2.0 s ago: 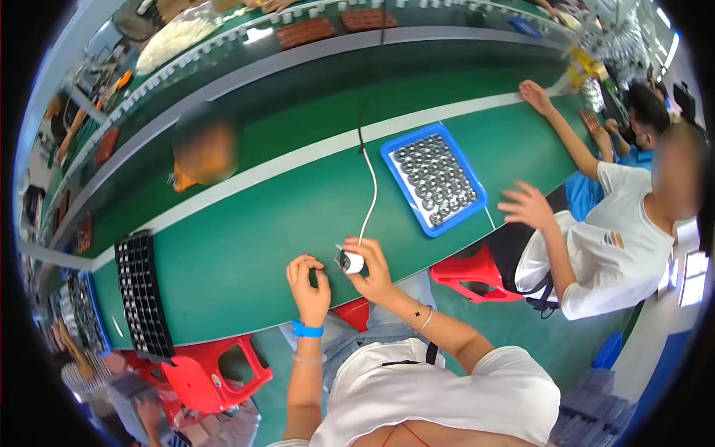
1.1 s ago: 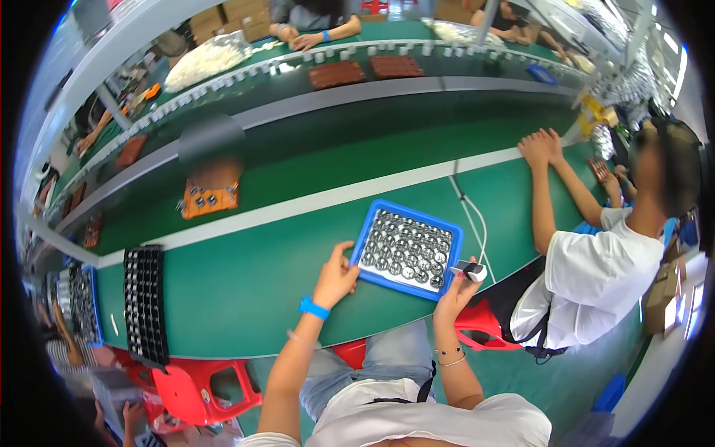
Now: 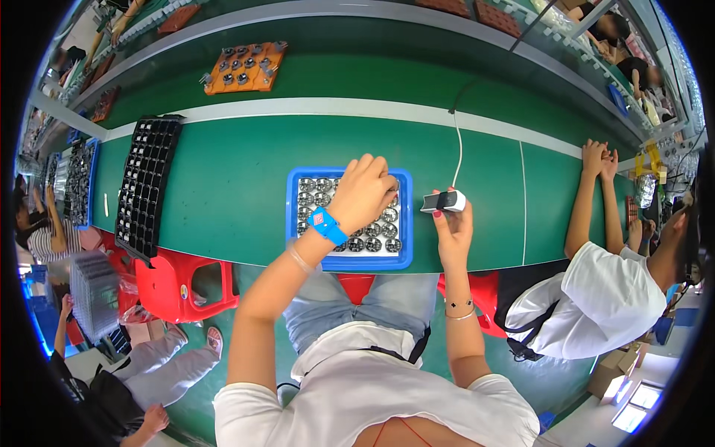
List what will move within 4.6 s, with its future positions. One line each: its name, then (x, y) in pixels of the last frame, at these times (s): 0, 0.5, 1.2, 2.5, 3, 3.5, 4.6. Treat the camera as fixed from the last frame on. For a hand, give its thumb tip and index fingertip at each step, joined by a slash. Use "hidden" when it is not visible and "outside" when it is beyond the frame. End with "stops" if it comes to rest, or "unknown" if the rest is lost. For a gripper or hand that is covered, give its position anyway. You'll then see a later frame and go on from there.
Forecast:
white and grey corded handheld tool: (445, 201) (426, 186) (427, 198) (428, 199) (444, 202) (449, 199) (436, 207)
round silver metal part: (390, 230) (390, 230) (390, 230) (410, 200) hidden hidden hidden
left hand: (393, 194)/(390, 188) (405, 195)/(402, 189) (394, 209)/(390, 202) (405, 210)/(403, 204) (398, 213)/(396, 209) (400, 213)/(398, 207) (381, 220)/(383, 208)
right hand: (434, 212)/(449, 189) (418, 198)/(427, 175) (422, 208)/(432, 184) (420, 211)/(427, 188) (435, 213)/(444, 192) (443, 206)/(451, 189) (426, 217)/(436, 194)

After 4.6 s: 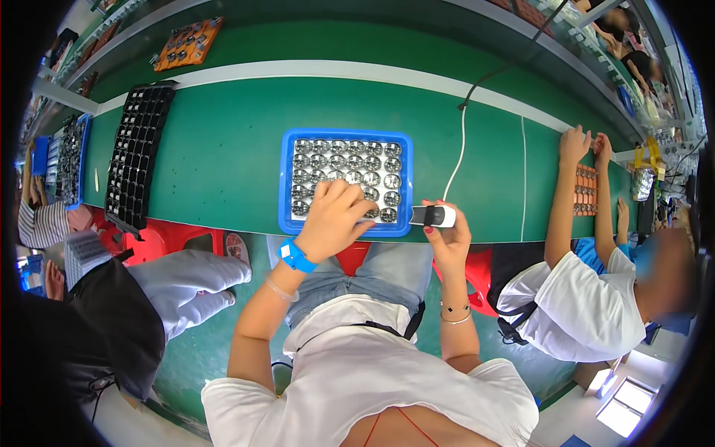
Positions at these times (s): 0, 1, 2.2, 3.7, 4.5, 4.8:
white and grey corded handheld tool: (436, 216) (395, 196) (426, 161) (405, 144) (384, 138) (421, 136)
left hand: (372, 223)/(374, 211) (369, 204)/(371, 197) (368, 184)/(367, 174) (378, 155)/(375, 151) (358, 150)/(354, 147) (355, 150)/(354, 142)
right hand: (423, 226)/(438, 201) (393, 211)/(394, 183) (418, 172)/(428, 151) (398, 158)/(406, 133) (380, 154)/(385, 128) (416, 148)/(426, 123)

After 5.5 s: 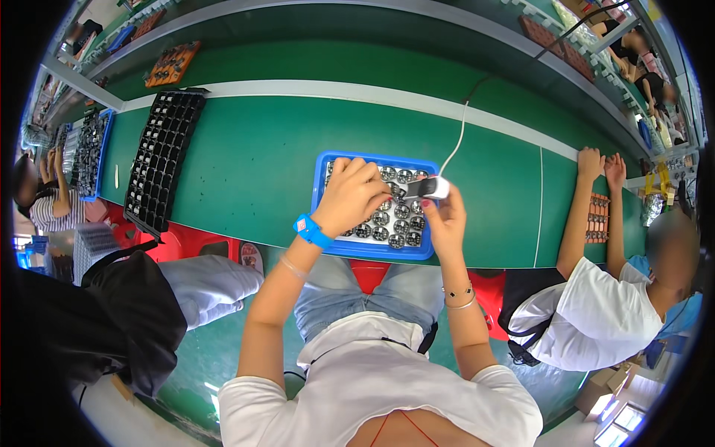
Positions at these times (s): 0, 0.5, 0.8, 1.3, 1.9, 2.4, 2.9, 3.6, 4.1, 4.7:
white and grey corded handheld tool: (429, 188) (424, 207) (412, 208) (444, 213) (437, 234) (410, 259) (434, 246) (419, 229) (398, 225) (403, 205)
left hand: (387, 200)/(387, 193) (384, 213)/(384, 198) (387, 217)/(385, 210) (388, 218)/(387, 211) (392, 243)/(392, 236) (384, 264)/(385, 255) (376, 255)/(375, 248) (366, 255)/(366, 248) (373, 237)/(372, 231) (376, 219)/(376, 213)
right hand: (422, 201)/(430, 181) (418, 219)/(427, 197) (410, 222)/(415, 197) (436, 224)/(450, 202) (428, 245)/(439, 223) (411, 270)/(416, 247) (425, 259)/(438, 233) (412, 242)/(423, 218) (400, 238)/(401, 213) (402, 218)/(409, 194)

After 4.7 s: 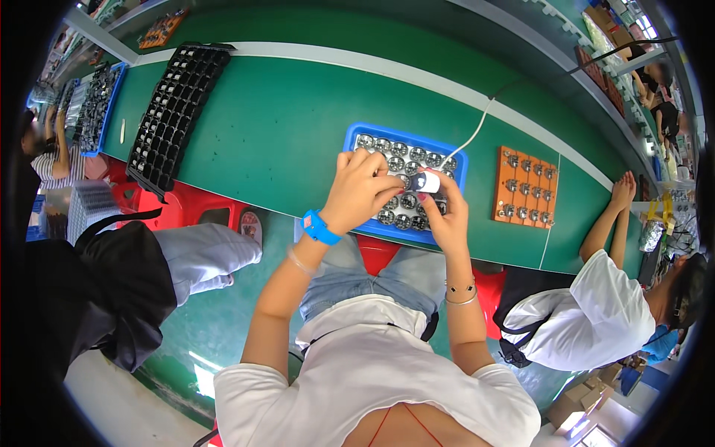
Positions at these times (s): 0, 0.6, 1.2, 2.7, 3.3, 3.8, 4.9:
white and grey corded handheld tool: (425, 182) (437, 168) (455, 165) (419, 158) (432, 161) (433, 162) (454, 184)
left hand: (397, 193)/(398, 186) (399, 176)/(398, 169) (399, 173)/(396, 167) (398, 167)/(398, 161) (400, 167)/(406, 160) (402, 169)/(405, 163) (399, 182)/(401, 174)
right hand: (422, 195)/(431, 172) (433, 180)/(440, 160) (450, 175)/(459, 154) (415, 172)/(421, 148) (426, 171)/(434, 150) (428, 173)/(435, 153) (425, 186)/(440, 170)

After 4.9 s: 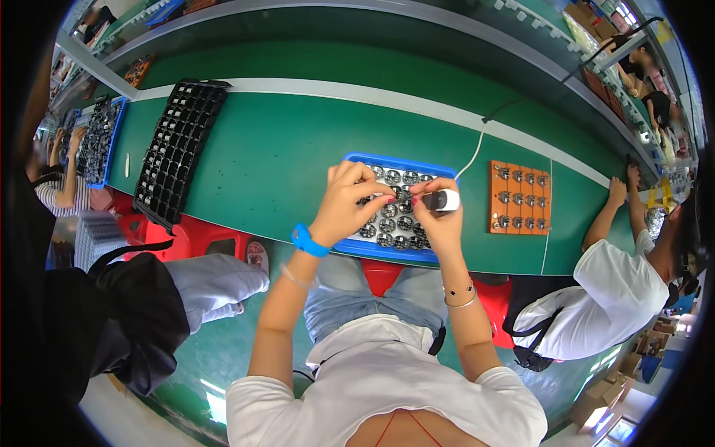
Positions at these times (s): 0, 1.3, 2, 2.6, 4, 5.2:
white and grey corded handheld tool: (441, 200) (454, 182) (463, 192) (423, 210) (403, 229) (418, 232)
left hand: (388, 202)/(389, 194) (400, 198)/(400, 193) (378, 194)/(378, 188) (371, 210)/(371, 204) (380, 235)/(379, 227) (368, 247)/(367, 240)
right hand: (413, 204)/(426, 188) (424, 190)/(439, 171) (452, 198)/(457, 178) (414, 223)/(424, 201) (400, 237)/(407, 216) (405, 246)/(416, 223)

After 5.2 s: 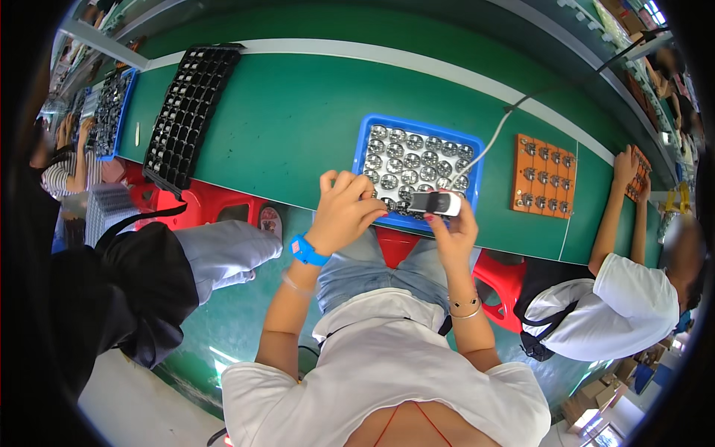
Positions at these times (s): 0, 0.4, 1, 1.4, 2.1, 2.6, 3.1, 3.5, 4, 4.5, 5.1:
white and grey corded handheld tool: (437, 203) (404, 209) (427, 192) (402, 192) (416, 169) (435, 159) (408, 158) (441, 146) (415, 146) (514, 173) (578, 177)
blue plastic tray of metal parts: (418, 173) (418, 173) (418, 173) (418, 173) (418, 173) (418, 173) (418, 173) (418, 173) (418, 173) (419, 177) (436, 126)
left hand: (384, 216)/(383, 208) (371, 208)/(370, 200) (367, 209)/(364, 202) (375, 195)/(376, 188) (373, 174)/(371, 168) (374, 176)/(373, 170) (382, 166)/(384, 160) (375, 159)/(374, 152) (388, 154)/(388, 148) (379, 150)/(381, 139) (406, 177)/(401, 115)
right hand: (423, 217)/(435, 194) (405, 217)/(407, 195) (415, 207)/(427, 184) (406, 203)/(406, 178) (414, 185)/(420, 159) (423, 174)/(435, 151) (410, 172)/(412, 146) (430, 160)/(442, 139) (415, 160)/(419, 135) (505, 183)/(523, 169) (573, 180)/(582, 179)

